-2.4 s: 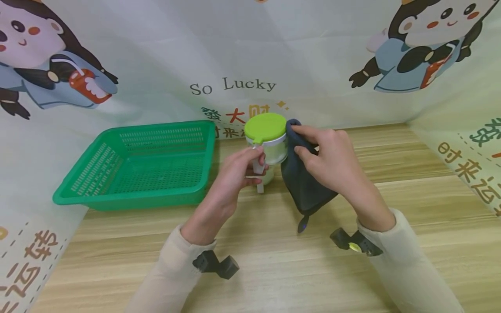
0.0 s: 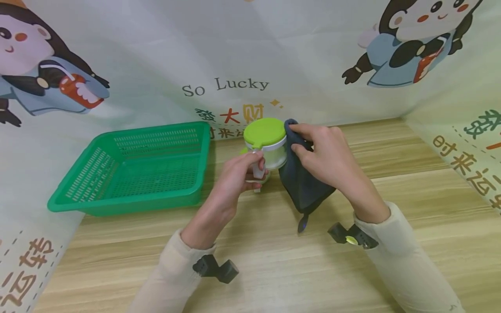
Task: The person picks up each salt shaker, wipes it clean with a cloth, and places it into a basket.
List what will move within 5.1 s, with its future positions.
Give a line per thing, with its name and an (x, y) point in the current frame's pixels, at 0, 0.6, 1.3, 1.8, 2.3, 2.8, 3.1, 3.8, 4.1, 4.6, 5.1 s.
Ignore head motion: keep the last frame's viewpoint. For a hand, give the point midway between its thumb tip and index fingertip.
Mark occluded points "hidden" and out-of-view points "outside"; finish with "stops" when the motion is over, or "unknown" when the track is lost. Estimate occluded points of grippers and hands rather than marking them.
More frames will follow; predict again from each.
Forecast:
salt shaker with green lid: (265, 144) (266, 145) (266, 145) (267, 146) (267, 147) (267, 146) (267, 146) (268, 143) (266, 141) (263, 140) (259, 137)

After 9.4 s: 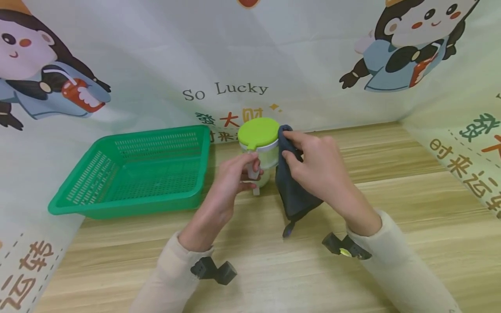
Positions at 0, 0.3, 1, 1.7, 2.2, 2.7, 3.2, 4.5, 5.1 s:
salt shaker with green lid: (259, 143) (259, 144) (259, 144) (262, 146) (262, 147) (263, 147) (264, 147) stops
dark gray cloth: (293, 182) (293, 181) (292, 181) (295, 182) (295, 182) (296, 182) (299, 180) (303, 180) (303, 175)
right hand: (276, 143) (277, 141) (276, 142) (278, 142) (278, 142) (278, 142) (281, 139) (284, 137) (290, 135)

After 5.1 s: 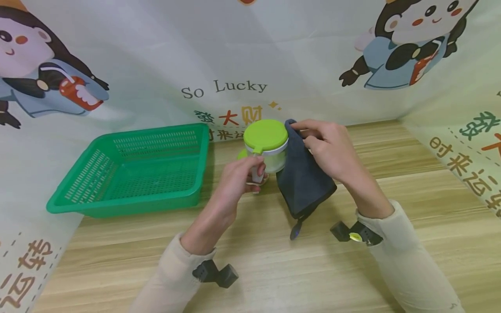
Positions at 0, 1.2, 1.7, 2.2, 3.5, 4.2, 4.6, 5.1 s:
right hand: (290, 134) (285, 138) (280, 138) stops

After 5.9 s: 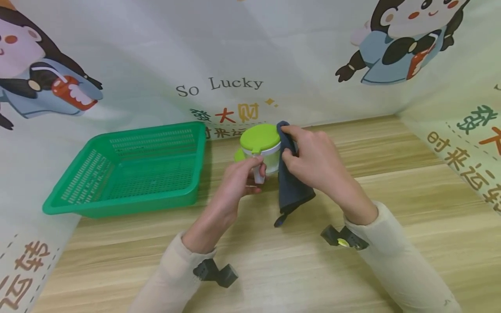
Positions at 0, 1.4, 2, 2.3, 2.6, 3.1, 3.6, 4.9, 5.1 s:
salt shaker with green lid: (261, 149) (262, 150) (262, 151) (262, 151) (263, 151) (262, 151) (264, 150) (249, 144) (246, 142)

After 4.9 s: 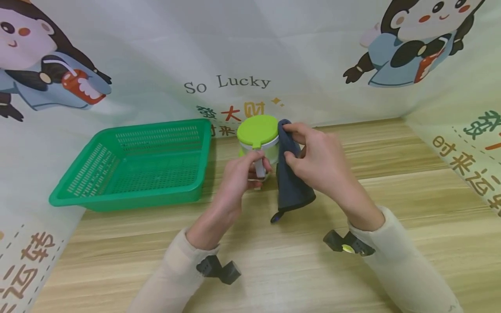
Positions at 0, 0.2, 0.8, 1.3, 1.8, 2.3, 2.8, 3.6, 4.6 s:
salt shaker with green lid: (259, 142) (257, 140) (262, 137) (205, 132) (147, 154) (138, 154) stops
dark gray cloth: (291, 173) (290, 172) (291, 167) (281, 171) (303, 158) (306, 156) (310, 154) (310, 149) (307, 153)
left hand: (259, 160) (258, 160) (255, 160) (190, 146) (145, 151) (134, 164) unknown
right hand: (277, 140) (277, 138) (281, 135) (279, 136) (297, 123) (296, 120) (299, 122) (301, 121) (295, 125)

